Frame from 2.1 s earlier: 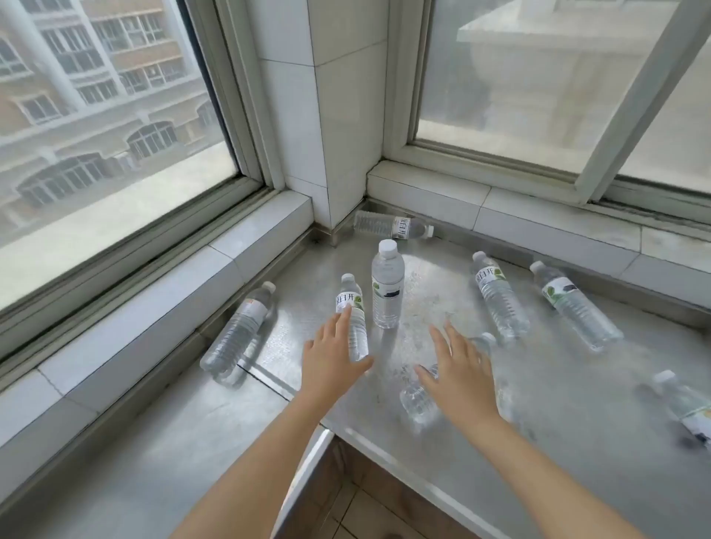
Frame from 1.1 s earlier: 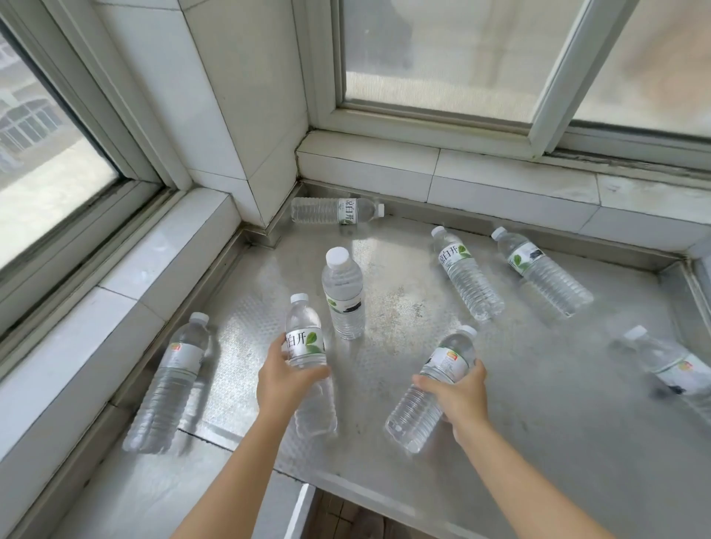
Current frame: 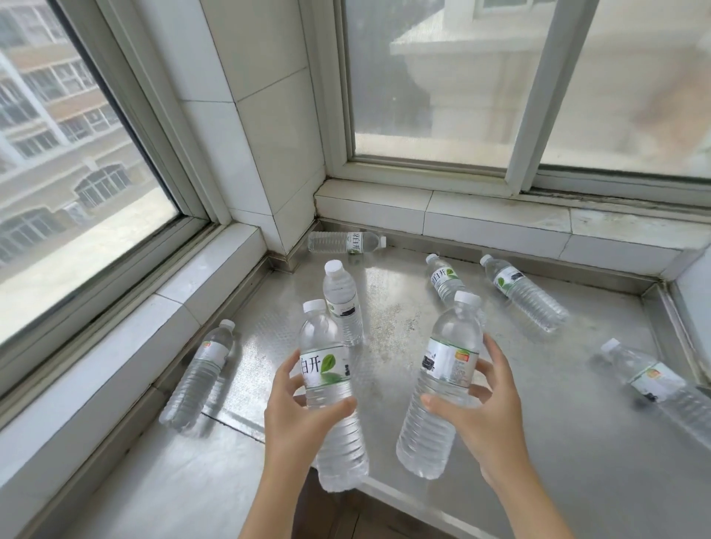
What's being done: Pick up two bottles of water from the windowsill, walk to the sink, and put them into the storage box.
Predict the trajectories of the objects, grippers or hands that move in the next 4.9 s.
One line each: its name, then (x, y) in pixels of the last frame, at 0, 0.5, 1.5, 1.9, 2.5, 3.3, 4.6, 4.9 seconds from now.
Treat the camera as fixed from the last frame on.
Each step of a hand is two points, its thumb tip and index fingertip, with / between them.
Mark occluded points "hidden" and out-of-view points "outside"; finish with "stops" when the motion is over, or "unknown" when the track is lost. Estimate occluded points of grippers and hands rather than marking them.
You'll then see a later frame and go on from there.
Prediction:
clear water bottle: (331, 396) (375, 440) hidden hidden hidden hidden hidden hidden
clear water bottle: (444, 386) (526, 488) hidden hidden hidden hidden hidden hidden
left hand: (357, 404)/(305, 349) (408, 466)/(355, 363) unknown
right hand: (422, 403)/(477, 330) (480, 516)/(617, 439) unknown

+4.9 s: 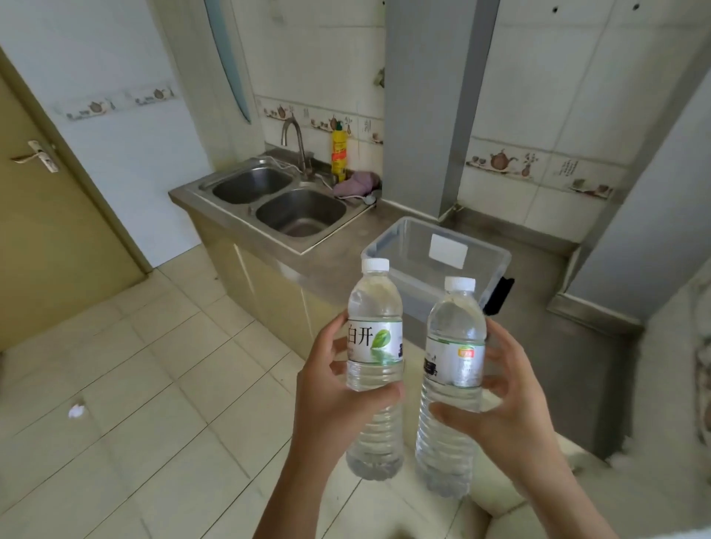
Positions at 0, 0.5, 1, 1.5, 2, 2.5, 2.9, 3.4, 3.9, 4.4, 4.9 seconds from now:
clear water bottle: (375, 370) (445, 235) (467, 222) (462, 247) (464, 248) (460, 249) (460, 249) (460, 249) hidden hidden hidden
clear water bottle: (452, 388) (487, 255) (495, 228) (491, 244) (493, 251) (486, 252) (486, 252) (486, 252) hidden hidden hidden
left hand: (405, 393)/(361, 317) (465, 246)/(437, 193) (472, 228)/(465, 193) (469, 254)/(461, 224) (471, 256)/(465, 226) (477, 233)/(472, 205) (527, 283)/(543, 267) (547, 530)/(601, 512) outside unknown
right hand: (429, 414)/(474, 322) (469, 266)/(509, 212) (479, 230)/(515, 204) (476, 250)/(493, 228) (477, 247)/(502, 238) (486, 257)/(513, 241) (528, 306)/(561, 306) outside unknown

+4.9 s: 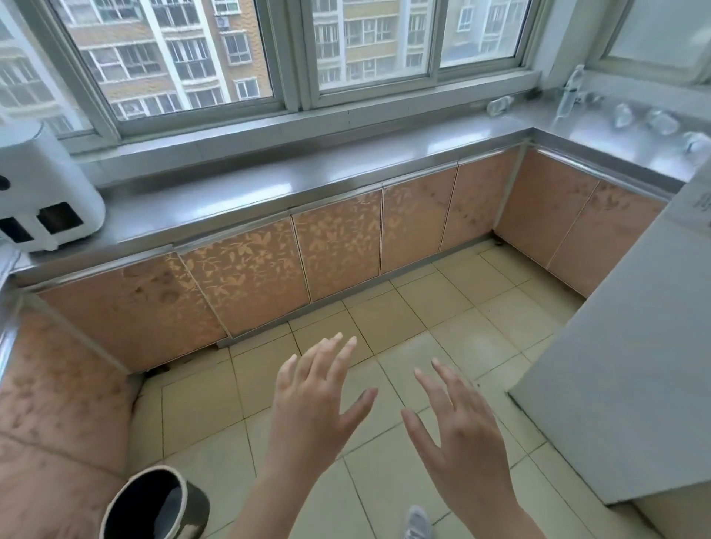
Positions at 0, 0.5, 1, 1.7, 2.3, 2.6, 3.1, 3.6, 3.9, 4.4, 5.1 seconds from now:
clear water bottle: (500, 106) (500, 106) (500, 106) (500, 106) (500, 106) (500, 106) (500, 106) (500, 106) (503, 104) (510, 102) (542, 91)
left hand: (374, 389)/(352, 343) (444, 237)/(428, 218) (466, 160)/(459, 150) (520, 118)/(513, 111) (545, 95)/(539, 90) (549, 85)/(543, 82) (546, 84)/(537, 83) (523, 100)/(519, 94) (507, 109)/(505, 100) (517, 102)/(509, 97) (550, 92)/(540, 83)
right hand: (410, 414)/(417, 376) (462, 254)/(465, 239) (480, 166)/(487, 160) (529, 119)/(534, 119) (555, 95)/(559, 95) (560, 85)/(564, 86) (557, 81)/(557, 83) (544, 80)/(544, 83) (536, 83)/(537, 86) (549, 85)/(551, 88) (564, 96)/(579, 85)

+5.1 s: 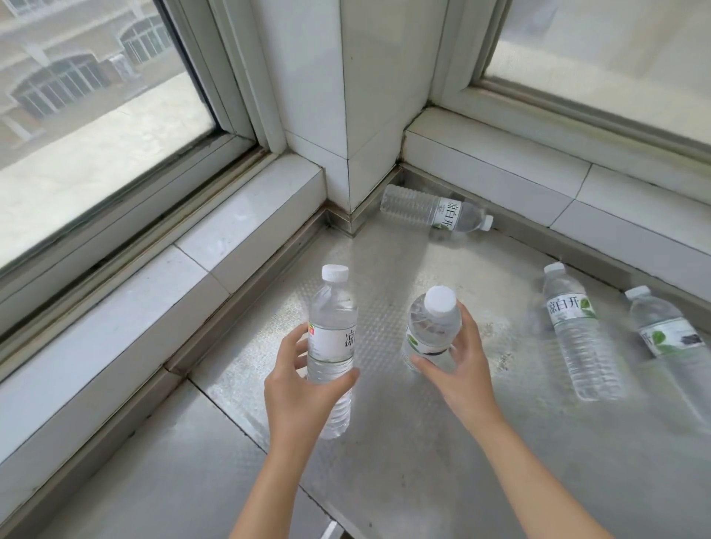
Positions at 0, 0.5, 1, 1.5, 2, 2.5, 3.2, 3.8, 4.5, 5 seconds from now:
clear water bottle: (331, 351) (306, 364) outside hidden hidden hidden hidden hidden hidden hidden
clear water bottle: (431, 330) (425, 339) outside hidden hidden hidden hidden hidden hidden hidden
left hand: (358, 374)/(315, 327) (338, 390)/(281, 345) outside unknown
right hand: (410, 360)/(448, 301) (396, 373)/(438, 312) outside/(386, 500) unknown

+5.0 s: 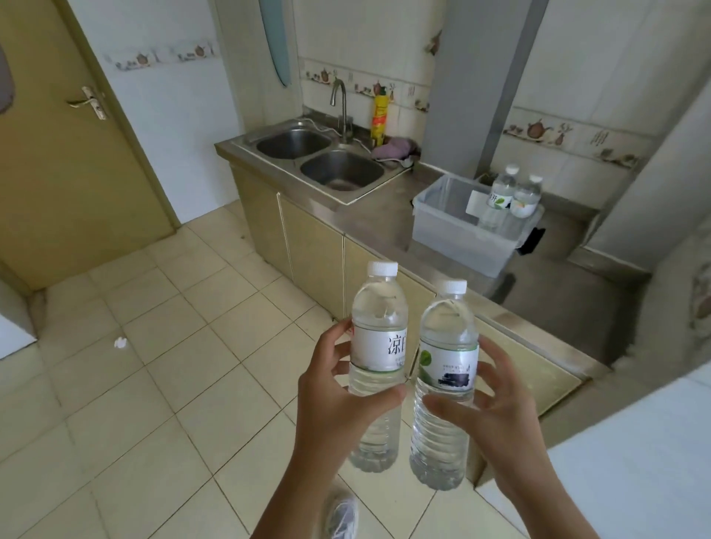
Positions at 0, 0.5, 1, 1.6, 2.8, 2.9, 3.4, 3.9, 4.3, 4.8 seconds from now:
clear water bottle: (378, 367) (409, 258) (473, 189) (491, 211) (493, 219) (491, 218) (491, 218) (491, 218) hidden hidden
clear water bottle: (446, 385) (458, 265) (509, 197) (523, 202) (515, 221) (515, 221) (515, 221) (515, 221) hidden hidden
left hand: (409, 397)/(362, 323) (424, 256)/(405, 208) (489, 185)/(477, 139) (503, 202)/(497, 176) (500, 203)/(497, 184) (499, 198)/(499, 175) (534, 217)/(550, 203) (579, 426)/(633, 415) outside unknown
right hand: (424, 408)/(466, 335) (435, 266)/(474, 229) (492, 194)/(528, 168) (502, 198)/(538, 184) (505, 209)/(532, 201) (507, 209)/(532, 202) (542, 231)/(569, 237) (569, 441)/(628, 486) outside unknown

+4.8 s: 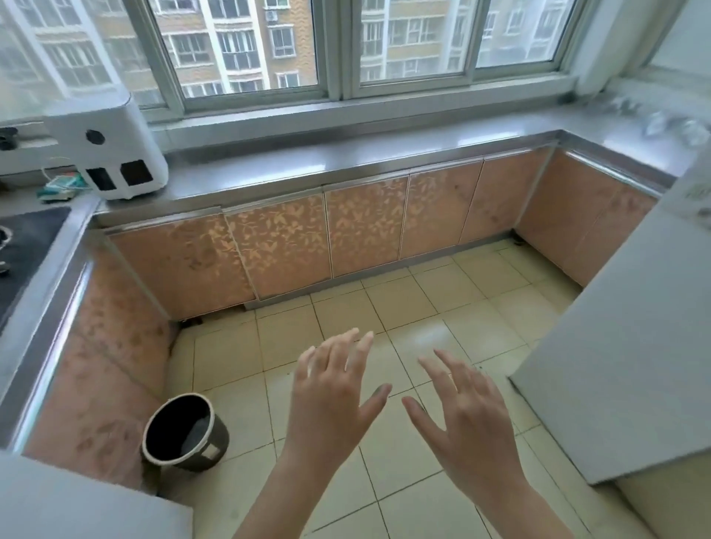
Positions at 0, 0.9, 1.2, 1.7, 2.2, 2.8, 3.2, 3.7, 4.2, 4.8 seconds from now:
clear water bottle: hidden outside outside outside outside outside outside outside outside (697, 127)
left hand: (387, 385)/(366, 339) (491, 191)/(478, 174) (504, 156)/(493, 144) (532, 120)/(526, 112) (581, 109)/(575, 101) (641, 105)/(636, 101) (682, 102)/(679, 100) (708, 124)/(702, 124) (698, 128)/(690, 127) (672, 122)/(662, 114)
right hand: (411, 398)/(423, 363) (510, 193)/(516, 188) (517, 159)/(525, 154) (541, 118)/(552, 121) (589, 110)/(599, 110) (645, 105)/(657, 107) (686, 105)/(700, 107) outside outside (689, 125)/outside

